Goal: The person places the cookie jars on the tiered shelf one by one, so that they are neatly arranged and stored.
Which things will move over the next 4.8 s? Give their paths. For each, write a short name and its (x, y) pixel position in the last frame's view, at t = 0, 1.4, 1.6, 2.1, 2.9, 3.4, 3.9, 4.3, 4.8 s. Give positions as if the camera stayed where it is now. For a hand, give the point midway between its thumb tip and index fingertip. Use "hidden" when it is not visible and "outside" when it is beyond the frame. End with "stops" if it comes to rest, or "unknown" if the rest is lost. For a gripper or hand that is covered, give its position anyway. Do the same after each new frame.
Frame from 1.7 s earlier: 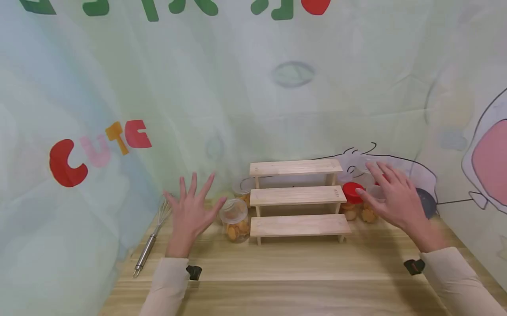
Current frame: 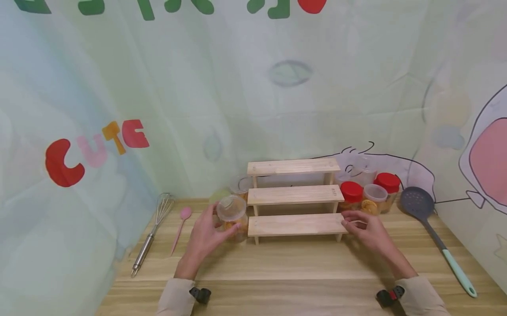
wide clear cookie jar: (234, 218) (278, 164) (287, 156) (296, 152) (318, 150) stops
left hand: (222, 213) (269, 160) (276, 154) (284, 149) (303, 160) (301, 163) (269, 188) (232, 191) (213, 202)

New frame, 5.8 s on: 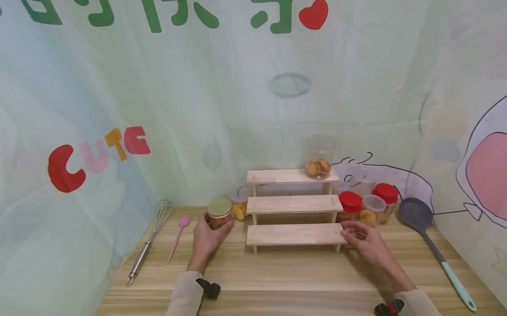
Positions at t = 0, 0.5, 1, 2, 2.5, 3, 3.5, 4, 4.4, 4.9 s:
green-lidded cookie jar: (220, 213) (217, 202) (227, 188) (290, 165) stops
left hand: (213, 216) (210, 205) (221, 191) (279, 166) (281, 168) (277, 169) (255, 185) (222, 192) (228, 193) (229, 190)

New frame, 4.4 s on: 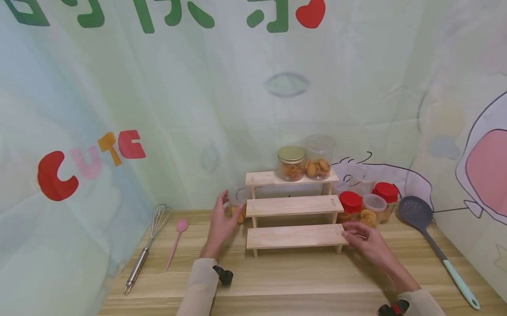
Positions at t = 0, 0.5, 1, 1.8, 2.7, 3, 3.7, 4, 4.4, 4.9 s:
clear jar of yellow crackers: (238, 206) (237, 205) (232, 200) (225, 173) (258, 165) (260, 163) (265, 162) stops
left hand: (226, 196) (227, 192) (221, 187) (213, 160) (243, 151) (247, 148) (251, 149) (244, 160) (231, 196) (243, 224)

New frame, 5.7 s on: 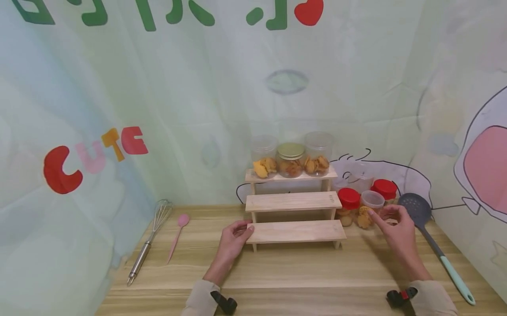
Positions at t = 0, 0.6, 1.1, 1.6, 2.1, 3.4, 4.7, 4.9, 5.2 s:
slim cookie jar with translucent lid: (369, 210) (369, 209) (369, 210) (370, 212) (375, 208) (307, 193) (270, 186) stops
right hand: (365, 209) (365, 200) (364, 200) (365, 201) (370, 198) (300, 183) (263, 182) (262, 183) (267, 187)

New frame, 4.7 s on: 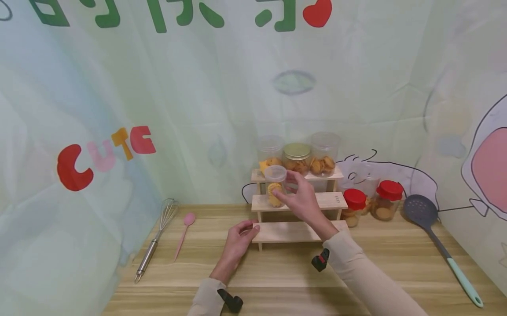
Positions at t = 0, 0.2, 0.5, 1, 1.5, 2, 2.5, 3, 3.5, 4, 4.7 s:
red-lidded cookie jar: (353, 207) (353, 207) (353, 207) (353, 207) (353, 207) (352, 205) (353, 206) (358, 210) (364, 198) (350, 193) (305, 191)
right hand: (269, 182) (268, 183) (274, 187) (327, 190) (350, 199) (350, 200) (348, 201) (354, 200) (361, 190) (345, 185) (299, 183)

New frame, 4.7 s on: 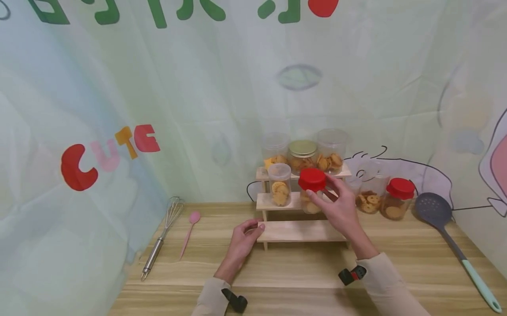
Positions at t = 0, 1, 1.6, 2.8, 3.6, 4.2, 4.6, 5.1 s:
red-lidded cookie jar: (311, 190) (305, 182) stops
red-lidded cookie jar: (397, 199) (397, 199) (397, 199) (397, 199) (397, 200) (400, 200) (390, 199) (368, 191)
right hand: (305, 182) (298, 174) (341, 191) (390, 189) (389, 188) (393, 188) (382, 187) (361, 176)

